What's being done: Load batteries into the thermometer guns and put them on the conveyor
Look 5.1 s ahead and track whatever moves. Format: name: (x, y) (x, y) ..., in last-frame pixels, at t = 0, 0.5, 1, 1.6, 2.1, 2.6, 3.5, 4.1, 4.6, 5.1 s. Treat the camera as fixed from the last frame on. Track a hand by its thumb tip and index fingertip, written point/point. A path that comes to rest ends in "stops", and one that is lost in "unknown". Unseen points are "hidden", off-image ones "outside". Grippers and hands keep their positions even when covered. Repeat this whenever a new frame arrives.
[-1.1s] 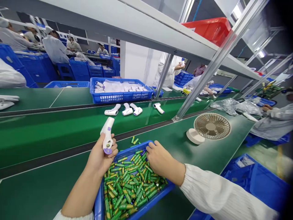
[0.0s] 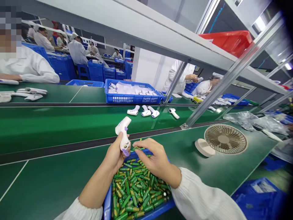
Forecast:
white and purple thermometer gun: (124, 134) (119, 134) (118, 129) (129, 134) (130, 131) (111, 113) (146, 113) stops
white and purple thermometer gun: hidden hidden hidden hidden outside outside outside outside outside (41, 112)
green and gold battery: (136, 148) (128, 141) (131, 146) hidden hidden hidden hidden hidden hidden hidden
green and gold battery: hidden hidden hidden hidden hidden hidden hidden hidden (119, 168) (120, 147)
left hand: (123, 133)/(129, 136) (122, 132)/(128, 136) (125, 132)/(126, 132) (126, 133)/(132, 139) (129, 134)/(131, 142) (115, 116)/(112, 114) (134, 132)/(135, 134) (134, 132)/(134, 135) (99, 120)/(98, 122) (50, 119)/(52, 122)
right hand: (138, 151)/(133, 145) (133, 147)/(127, 140) (130, 147)/(135, 141) (124, 165)/(130, 143) (131, 146)/(130, 147) (136, 141)/(132, 142) (118, 188)/(116, 179) (118, 182)/(114, 182) (118, 171)/(115, 174) (126, 158)/(116, 158)

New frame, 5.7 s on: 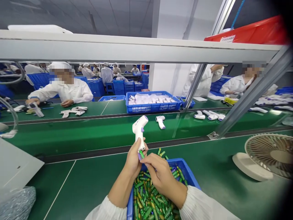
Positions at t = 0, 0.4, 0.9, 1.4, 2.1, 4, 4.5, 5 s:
white and purple thermometer gun: (140, 131) (131, 140) (133, 142) (140, 142) (144, 141) hidden (117, 133) (117, 133)
green and gold battery: (142, 155) (135, 150) hidden hidden hidden hidden hidden hidden
left hand: (140, 138)/(145, 140) (136, 139)/(140, 140) (137, 140)/(141, 140) (145, 141)/(148, 144) (149, 143)/(150, 149) unknown
right hand: (148, 163)/(140, 164) (144, 167)/(146, 171) (147, 163)/(141, 157) (149, 160)/(144, 151) (150, 154)/(148, 152) (145, 164)/(141, 163) (141, 180)/(136, 180) (139, 181)/(136, 184)

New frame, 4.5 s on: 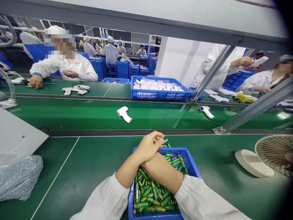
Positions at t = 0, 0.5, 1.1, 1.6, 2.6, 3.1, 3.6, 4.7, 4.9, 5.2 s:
white and purple thermometer gun: hidden hidden hidden (24, 106) (24, 106) (24, 106) (24, 106) (76, 104) (90, 106) (127, 113)
pair of green and gold batteries: hidden hidden (148, 125) (149, 121) (149, 123) (148, 124) (147, 124) (145, 124) (145, 125) (140, 129)
left hand: (164, 136)/(164, 136) (151, 127)/(153, 129) (151, 125)/(150, 124) (150, 124)/(150, 124) (149, 124)/(147, 125) (148, 124)/(147, 125) (147, 124)/(146, 126) (76, 111)/(67, 110) unknown
right hand: (142, 162)/(136, 161) (141, 163)/(137, 165) (148, 124)/(147, 120) (148, 125)/(145, 122) (147, 125)/(147, 123) (147, 126)/(148, 123) (146, 127)/(148, 124) (144, 125)/(142, 123) (144, 127)/(141, 124) (143, 133)/(138, 129)

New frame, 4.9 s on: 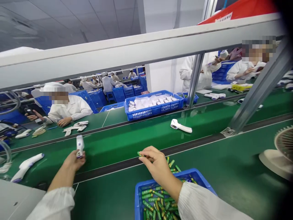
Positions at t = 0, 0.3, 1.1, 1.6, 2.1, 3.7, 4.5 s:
white and purple thermometer gun: (77, 153) (102, 163) (117, 173) (110, 167) (121, 170) (142, 144) (142, 144)
white and purple thermometer gun: (27, 166) (27, 166) (27, 166) (27, 166) (27, 166) (77, 154) (110, 182)
pair of green and gold batteries: (141, 155) (132, 166) (129, 171) (133, 169) (140, 171) hidden hidden
right hand: (141, 157)/(137, 155) (136, 170)/(129, 167) (135, 172)/(123, 169) (134, 167)/(132, 163) (137, 167)/(141, 164) (136, 160)/(138, 165) (153, 192)/(152, 191)

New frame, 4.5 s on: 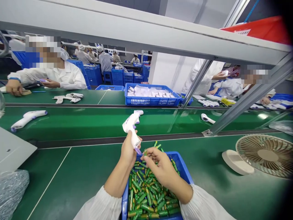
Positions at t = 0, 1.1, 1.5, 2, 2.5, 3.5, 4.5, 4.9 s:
white and purple thermometer gun: (132, 130) (143, 135) (143, 139) (131, 133) (136, 132) (125, 121) (136, 119) (136, 119)
white and purple thermometer gun: (28, 119) (28, 119) (28, 119) (28, 119) (28, 119) (28, 119) (124, 129) (127, 129)
green and gold battery: hidden hidden hidden (147, 157) (144, 149) hidden hidden hidden
left hand: (133, 129)/(137, 131) (144, 133)/(147, 138) (142, 133)/(147, 139) (134, 131)/(138, 133) (141, 133)/(142, 134) (133, 129)/(129, 129) (126, 125)/(129, 129) (129, 128)/(132, 130)
right hand: (144, 158)/(142, 158) (151, 152)/(149, 150) (153, 155)/(145, 149) (147, 160)/(145, 160) (144, 149)/(148, 151) (142, 142)/(139, 142) (137, 176)/(141, 177) (142, 149)/(138, 142)

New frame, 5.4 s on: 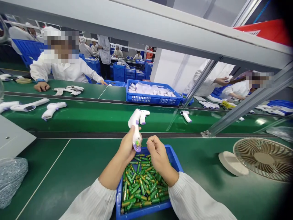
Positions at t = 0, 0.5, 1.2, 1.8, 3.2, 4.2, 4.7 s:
white and purple thermometer gun: (136, 128) (126, 127) (136, 131) (139, 131) (139, 113) stops
white and purple thermometer gun: (53, 109) (53, 109) (53, 109) (53, 109) (97, 109) (130, 126) (122, 125)
green and gold battery: (138, 143) (129, 135) hidden hidden hidden hidden hidden
green and gold battery: hidden hidden hidden hidden hidden (134, 138) (129, 134)
left hand: (134, 125)/(140, 128) (125, 126)/(131, 128) (140, 128)/(142, 137) (141, 129)/(143, 138) (103, 111)/(103, 113) (128, 123)/(134, 128) (121, 124)/(127, 127)
right hand: (143, 144)/(145, 148) (134, 163)/(132, 166) (146, 146)/(143, 144) (146, 147)/(145, 137) (134, 166)/(135, 164) (143, 147)/(137, 147) (133, 167)/(128, 166)

